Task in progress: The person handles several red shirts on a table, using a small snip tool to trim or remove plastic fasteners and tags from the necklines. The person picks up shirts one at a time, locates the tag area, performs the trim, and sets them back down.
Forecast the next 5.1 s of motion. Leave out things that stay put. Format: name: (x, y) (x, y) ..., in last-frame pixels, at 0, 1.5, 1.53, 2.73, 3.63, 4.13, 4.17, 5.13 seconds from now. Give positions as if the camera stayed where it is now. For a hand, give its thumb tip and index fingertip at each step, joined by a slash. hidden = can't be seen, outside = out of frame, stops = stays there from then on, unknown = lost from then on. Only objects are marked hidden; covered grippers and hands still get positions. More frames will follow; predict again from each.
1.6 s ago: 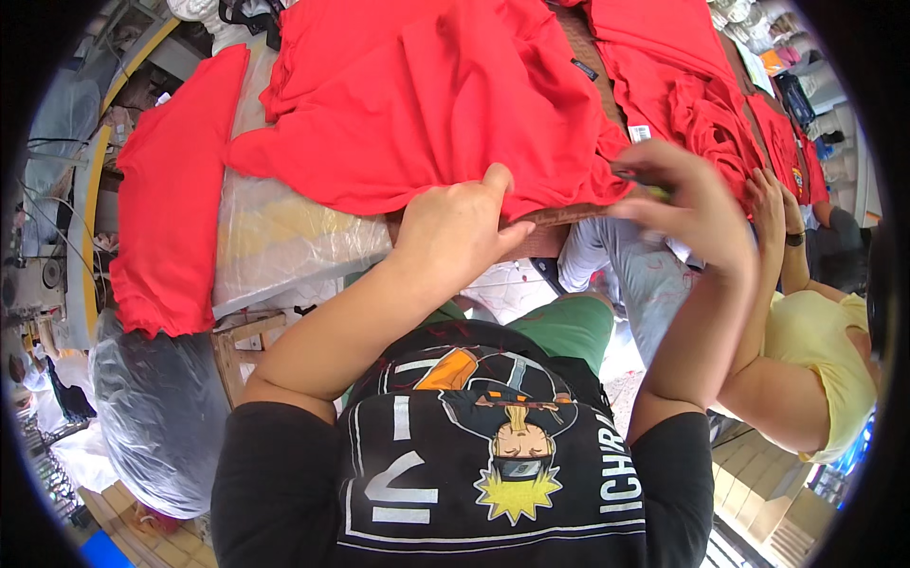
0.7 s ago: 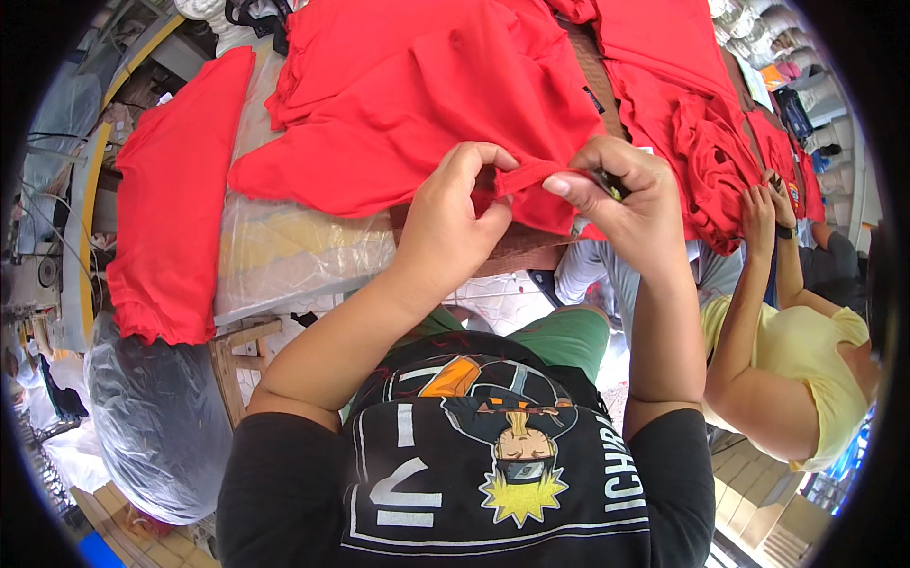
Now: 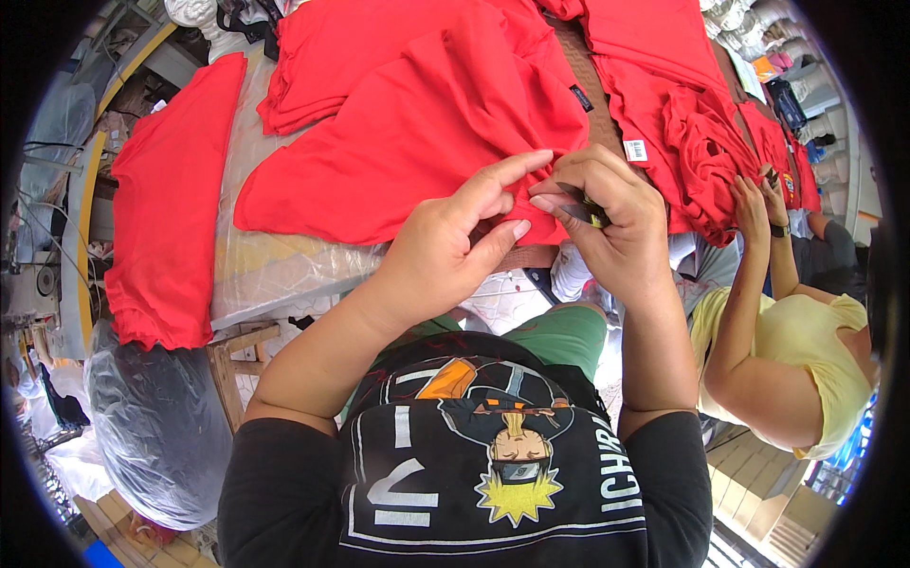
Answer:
red long-sleeve shirt: (434, 142) (397, 138) (397, 138) (348, 155) (539, 290) (418, 97) (420, 97) outside
yellow and black thread snips: (586, 213) (629, 134) (622, 132) (519, 160) (819, 315) (603, 119) (602, 119) (616, 122)
left hand: (513, 230)/(527, 162) (271, 149)/(273, 135) (283, 163)/(283, 152) (89, 269)/(94, 216) (75, 277)/(90, 249) (260, 151)/(285, 134) (265, 152)/(285, 137) unknown
right hand: (549, 207)/(548, 184) (615, 143)/(626, 118) (611, 142)/(621, 117) (486, 155)/(509, 138) (811, 243)/(811, 248) (592, 116)/(609, 102) (591, 119)/(610, 104) outside

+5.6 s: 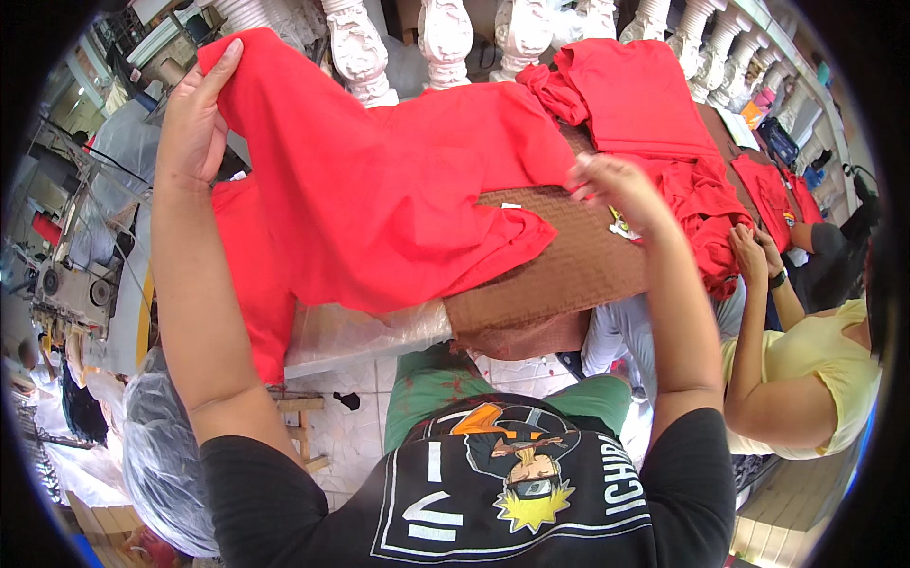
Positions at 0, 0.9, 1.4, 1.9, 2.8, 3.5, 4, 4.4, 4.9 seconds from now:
red long-sleeve shirt: (363, 206) (316, 215) (294, 219) (374, 192) (454, 232) (478, 247) stops
right hand: (583, 155)/(572, 173) (483, 167)/(467, 177) (463, 196)/(438, 211) (659, 103)/(603, 95) (593, 250)/(597, 258) (573, 246)/(576, 230) (548, 247)/(553, 227) (555, 247)/(556, 229) (557, 258)/(559, 242)

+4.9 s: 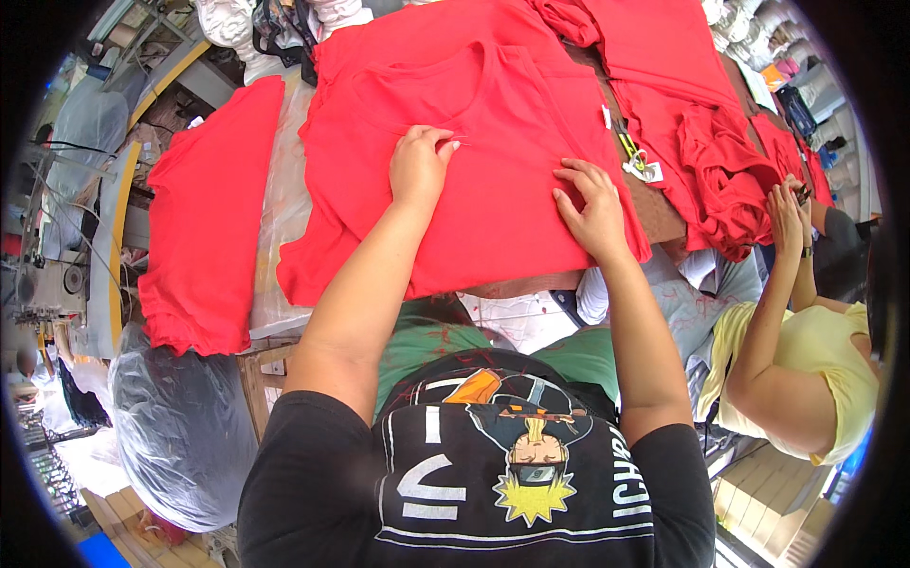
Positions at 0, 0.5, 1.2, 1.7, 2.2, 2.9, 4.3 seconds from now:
red long-sleeve shirt: (469, 185) (469, 185) (329, 174) (190, 218) (205, 214) stops
red long-sleeve shirt: (427, 28) (427, 28) (427, 28) (427, 28) (427, 28) (479, 30) (314, 106)
yellow and black thread snips: (627, 143) (627, 143) hidden hidden hidden (616, 148) (832, 153)
left hand: (453, 144)/(445, 134) (334, 216)/(326, 204) (100, 263)/(116, 228) (146, 346)/(149, 334) (316, 120)/(312, 113) (411, 182)/(410, 169) unknown
right hand: (558, 193)/(561, 175) (615, 203)/(630, 193) outside outside/(296, 1) (592, 129)/(586, 105) (616, 152)/(624, 145) unknown

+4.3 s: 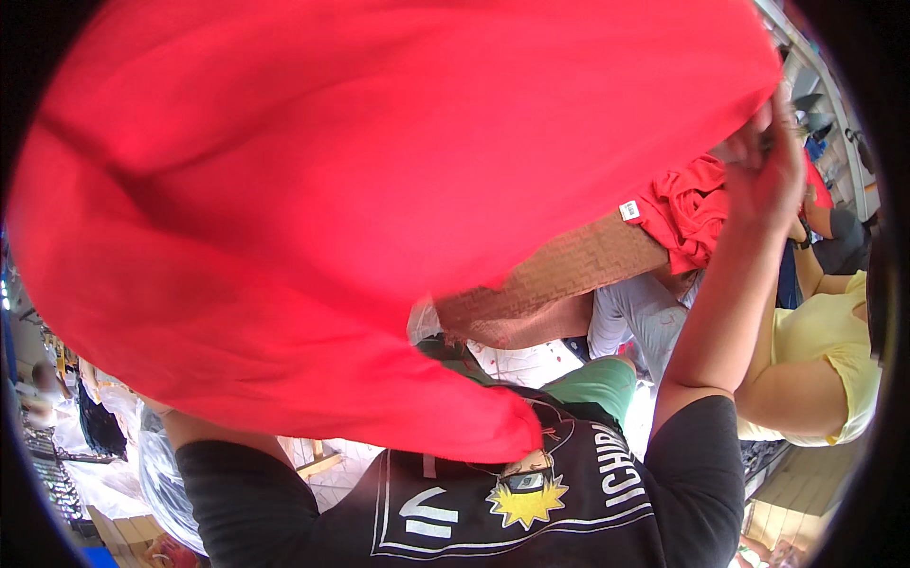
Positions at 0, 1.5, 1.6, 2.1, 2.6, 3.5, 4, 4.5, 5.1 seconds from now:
red long-sleeve shirt: (355, 185) (491, 207) (489, 207) (487, 211) (486, 216) (496, 206) (466, 216) (464, 228) (469, 226)
yellow and black thread snips: (765, 139) (637, 237) (637, 238) (639, 238) (640, 237) (644, 240) (632, 228) (602, 278) (563, 263)
right hand: (765, 88)/(751, 107) (629, 243)/(637, 238) (628, 243)/(636, 239) (627, 242)/(633, 242) (627, 241)/(634, 239) (631, 247)/(637, 243) (621, 236)/(617, 224) (606, 283)/(604, 266) (560, 272)/(561, 262)

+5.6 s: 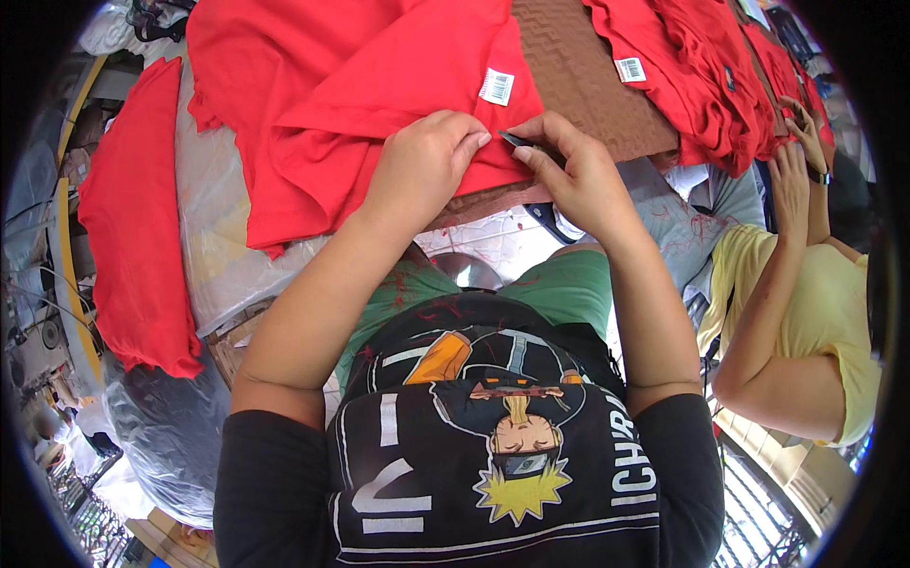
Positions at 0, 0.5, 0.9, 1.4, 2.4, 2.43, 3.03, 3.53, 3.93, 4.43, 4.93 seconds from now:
red long-sleeve shirt: (367, 97) (363, 98) (355, 100) (354, 95) (359, 92) (359, 92) (361, 86) (365, 90) (367, 91) (358, 82) (379, 77)
yellow and black thread snips: (526, 143) (521, 143) (509, 145) (510, 127) (486, 133) (486, 133) (548, 112) (526, 142) (521, 147) (533, 140) (622, 164)
left hand: (485, 140)/(478, 131) (483, 127)/(472, 120) (485, 131)/(480, 124) (444, 134)/(446, 118) (455, 118)/(441, 110) (455, 118)/(441, 110) (451, 168)/(448, 170) (485, 150)/(487, 137) (475, 131)/(468, 121) (417, 142)/(425, 169) (389, 120)/(402, 104)
right hand: (521, 150)/(519, 137) (513, 153)/(514, 135) (513, 152)/(513, 136) (505, 134)/(502, 118) (482, 144)/(488, 123) (482, 144)/(487, 123) (539, 123)/(539, 103) (523, 150)/(526, 136) (516, 154)/(517, 136) (530, 159)/(531, 130) (595, 173)/(591, 156)

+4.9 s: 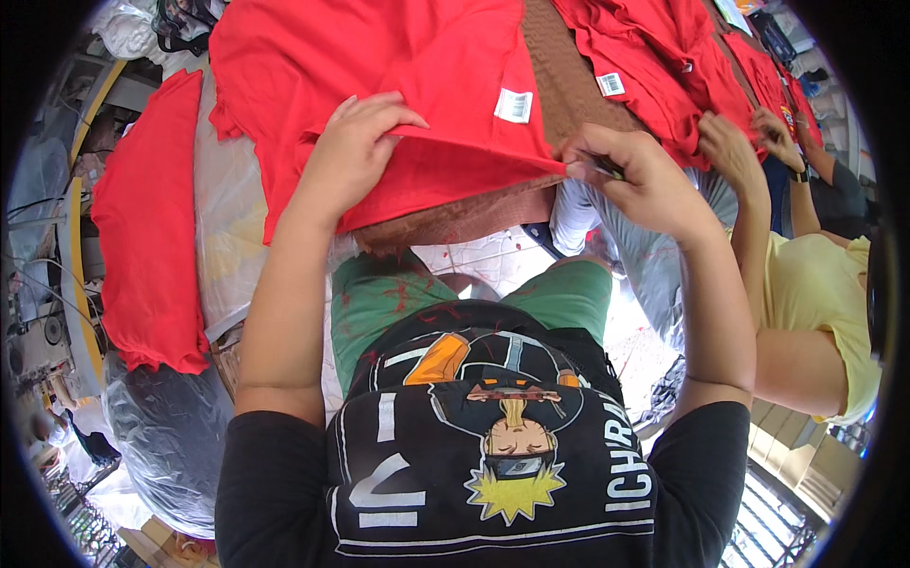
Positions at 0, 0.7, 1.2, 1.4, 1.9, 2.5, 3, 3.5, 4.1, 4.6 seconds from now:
red long-sleeve shirt: (391, 92) (365, 98) (367, 100) (365, 102) (356, 103) (351, 107) (353, 100) (354, 102) stops
yellow and black thread snips: (603, 166) (562, 137) (541, 157) (543, 158) (505, 159) (507, 152) (509, 145) (509, 145) (502, 158) (508, 144)
left hand: (397, 134)/(409, 120) (481, 154)/(475, 116) (493, 146)/(485, 134) (475, 130)/(471, 128) (471, 120)/(471, 126) (473, 115)/(474, 122) (468, 156)/(469, 146) (469, 154)/(470, 141) stops
right hand: (580, 176)/(575, 161) (537, 139)/(549, 116) (524, 160)/(529, 145) (525, 160)/(531, 144) (504, 168)/(510, 153) (503, 158)/(510, 147) (504, 151)/(508, 138) (505, 153)/(509, 140) (503, 165)/(509, 151) (503, 156)/(511, 141)

